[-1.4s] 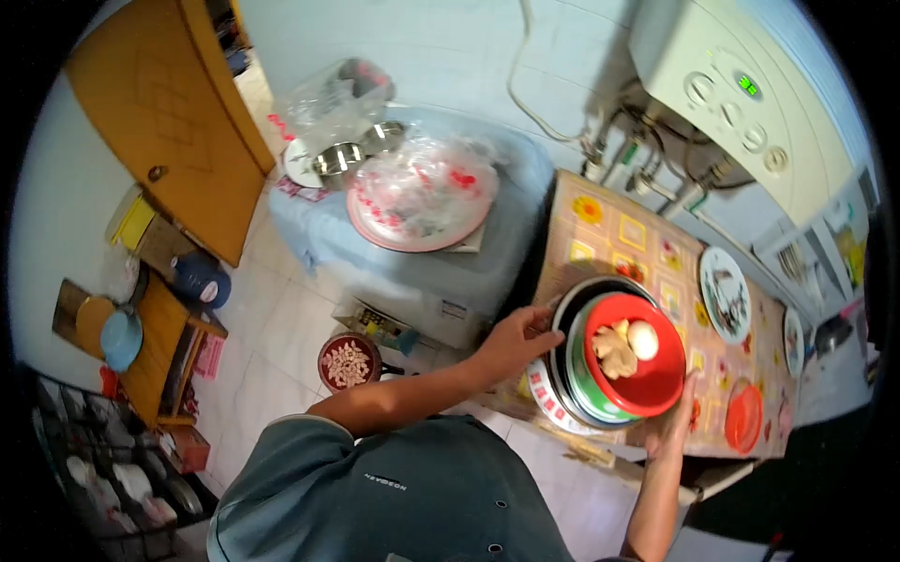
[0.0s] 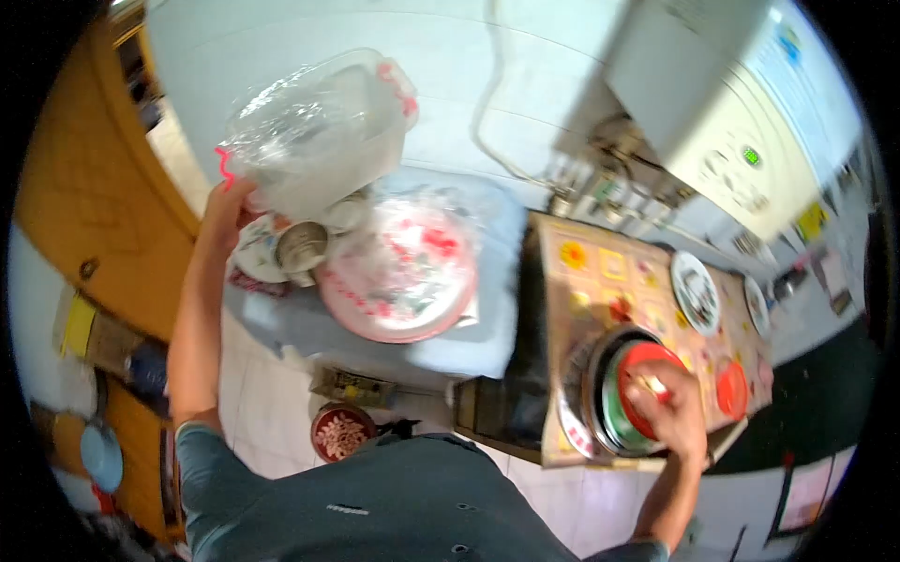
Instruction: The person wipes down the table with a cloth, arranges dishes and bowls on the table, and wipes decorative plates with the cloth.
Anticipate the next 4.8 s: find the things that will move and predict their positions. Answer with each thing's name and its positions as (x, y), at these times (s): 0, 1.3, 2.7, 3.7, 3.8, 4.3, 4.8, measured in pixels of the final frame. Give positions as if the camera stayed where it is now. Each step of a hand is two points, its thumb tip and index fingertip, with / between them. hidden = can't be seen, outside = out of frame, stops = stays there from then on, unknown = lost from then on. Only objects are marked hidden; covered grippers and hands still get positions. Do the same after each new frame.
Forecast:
clear plastic box with pink handles: (318, 136) (640, 256) (619, 247) stops
deep steel bowl: (301, 250) (301, 250) (299, 250) (291, 242) (306, 237) (349, 242) (397, 297)
shallow steel dish: (346, 212) (346, 212) (346, 212) (362, 187) (364, 188) (431, 222) (542, 345)
left hand: (251, 180)/(259, 181) (610, 239)/(597, 245) (282, 251)/(284, 264) (275, 266)/(280, 263) (288, 259)/(288, 254) (330, 259)/(332, 243) (369, 290)/(373, 269)
right hand: (630, 395)/(637, 376) (680, 319)/(688, 288) (497, 330)/(489, 293) (383, 201)/(386, 196) (385, 201)/(385, 193) (449, 245)/(448, 233) (547, 359)/(539, 357)

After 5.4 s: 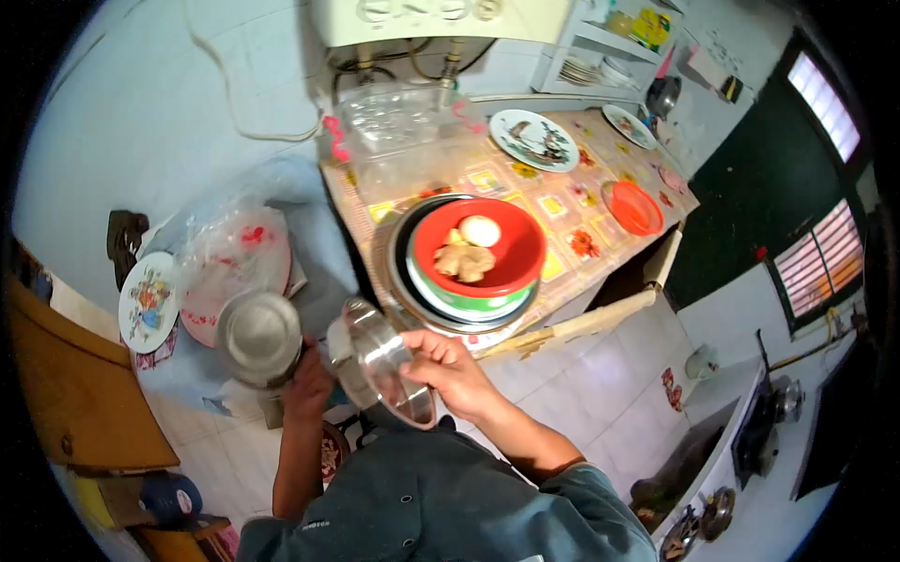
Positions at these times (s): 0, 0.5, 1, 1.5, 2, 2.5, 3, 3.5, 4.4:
deep steel bowl: (260, 339) (317, 361) (313, 284) (615, 200) (577, 235) (572, 243) stops
shallow steel dish: (382, 362) (508, 379) (597, 348) (671, 304) (648, 239) (625, 216) (609, 216) (596, 219) (606, 222)
left hand: (287, 352)/(305, 340) (318, 378)/(337, 369) (296, 308)/(302, 297) (564, 179)/(553, 184) (537, 224)/(527, 223) (519, 228)/(517, 220) (524, 207)/(528, 196) (542, 230)/(551, 211) (546, 220)/(566, 213)
right hand: (405, 370)/(392, 349) (498, 380)/(478, 359) (576, 359)/(568, 337) (650, 318)/(648, 309) (644, 259)/(642, 251) (627, 223)/(630, 218) (603, 218)/(604, 213) (592, 220)/(596, 211) (588, 252)/(597, 228)

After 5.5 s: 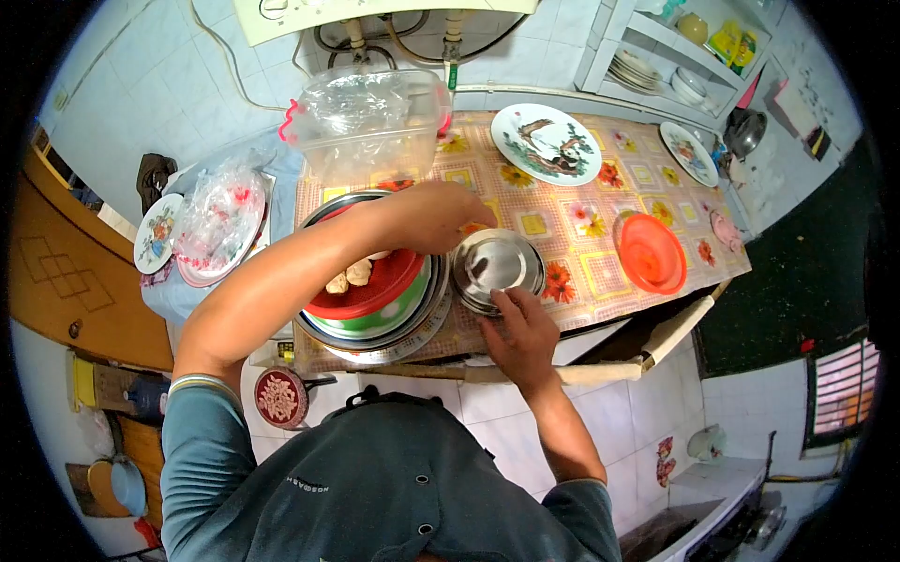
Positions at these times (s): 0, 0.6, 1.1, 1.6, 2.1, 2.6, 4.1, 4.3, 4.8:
shallow steel dish: (496, 270) (477, 276) (513, 266) stops
white plate with painted figures: (159, 233) (159, 233) (159, 233) (159, 233) (156, 234) (151, 235) (644, 436) (692, 402) (750, 353)
left hand: (452, 234)/(488, 228) (455, 249)/(485, 240) (339, 292)/(347, 277) (151, 284)/(156, 281) (151, 259)/(156, 260) (144, 266)/(146, 257) (565, 445)/(577, 418) (641, 407)/(647, 393) (723, 365)/(724, 350)
right hand: (488, 321)/(499, 292) (481, 330)/(490, 307) (478, 374)/(475, 374) (482, 347)/(483, 335) (249, 338)/(261, 332) (257, 334)/(250, 328) (664, 507)/(654, 462) (694, 464)/(688, 437) (747, 409)/(746, 392)

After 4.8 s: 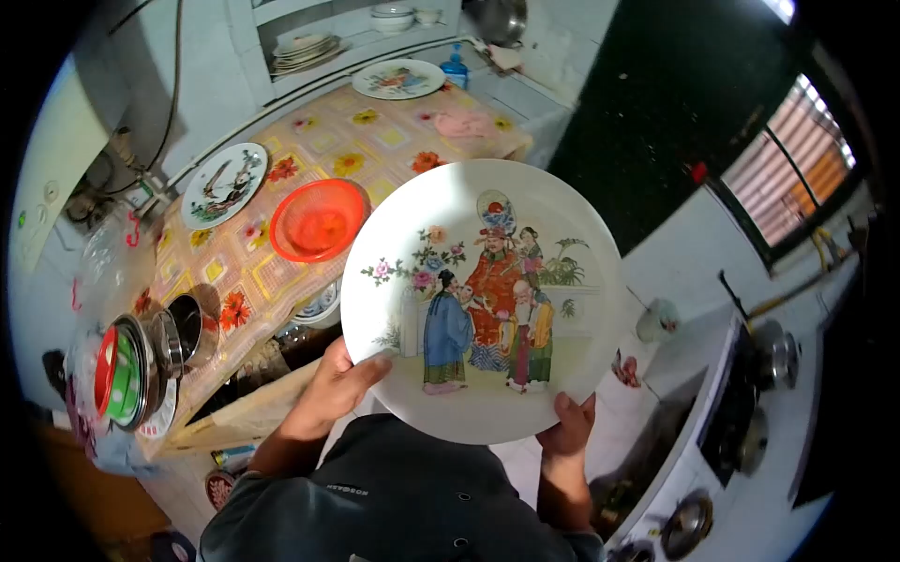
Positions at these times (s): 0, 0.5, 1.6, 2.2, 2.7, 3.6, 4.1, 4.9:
white plate with painted figures: (482, 301) (535, 177) (482, 105) (474, 97) (469, 112) (456, 140) (454, 138) (461, 130)
pink cloth: (461, 124) hidden hidden (507, 63) (508, 51) (451, 116) (427, 113) (453, 119)
left hand: (386, 362)/(397, 329) (505, 264)/(487, 233) (525, 172)/(480, 182) (507, 165)/(469, 169) (497, 163)/(461, 169) (488, 171)/(467, 182) (487, 167)/(473, 172) (489, 170)/(471, 176)
right hand: (559, 394)/(561, 353) (610, 248)/(599, 225) (465, 114)/(446, 115) (512, 45)/(502, 44) (513, 35)/(501, 34) (466, 133)/(450, 130) (446, 128)/(429, 126) (473, 133)/(459, 131)

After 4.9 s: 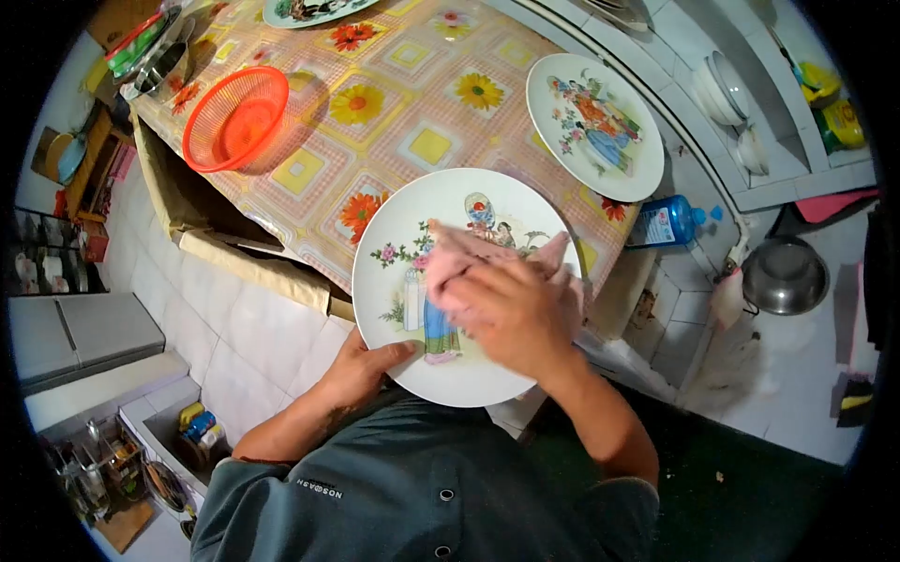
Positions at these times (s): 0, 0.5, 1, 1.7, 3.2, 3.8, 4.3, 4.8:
white plate with painted figures: (467, 287) (474, 294) (466, 293) (469, 296) (515, 281) (509, 277) stops
pink cloth: (485, 267) (545, 275) (547, 244) (547, 262) (613, 255) (538, 257) (560, 214) (506, 219)
left hand: (411, 346)/(415, 315) (409, 342)/(406, 332) (401, 350)/(401, 368) (399, 355)/(398, 371) (413, 339)/(401, 359) (405, 260)/(405, 220) stops
right hand: (465, 309)/(457, 287) (520, 317)/(525, 281) (512, 242)/(520, 208) (524, 282)/(534, 257) (623, 246)/(626, 232) (534, 276)/(553, 246) (548, 226)/(562, 205) (478, 242)/(482, 222)

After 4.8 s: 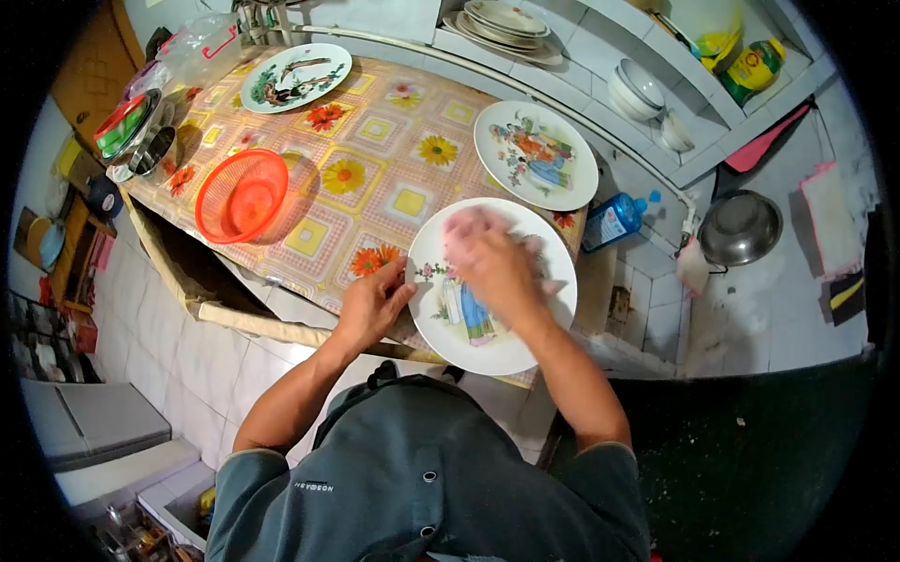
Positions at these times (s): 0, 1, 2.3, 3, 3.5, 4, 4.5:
pink cloth: (482, 242) (482, 291) (455, 290) (460, 282) (460, 293) (466, 284) (465, 280)
right hand: (465, 263)/(465, 248) (465, 305)/(456, 288) (461, 300)/(448, 273) (469, 295)/(471, 251) (470, 309)/(472, 266) stops

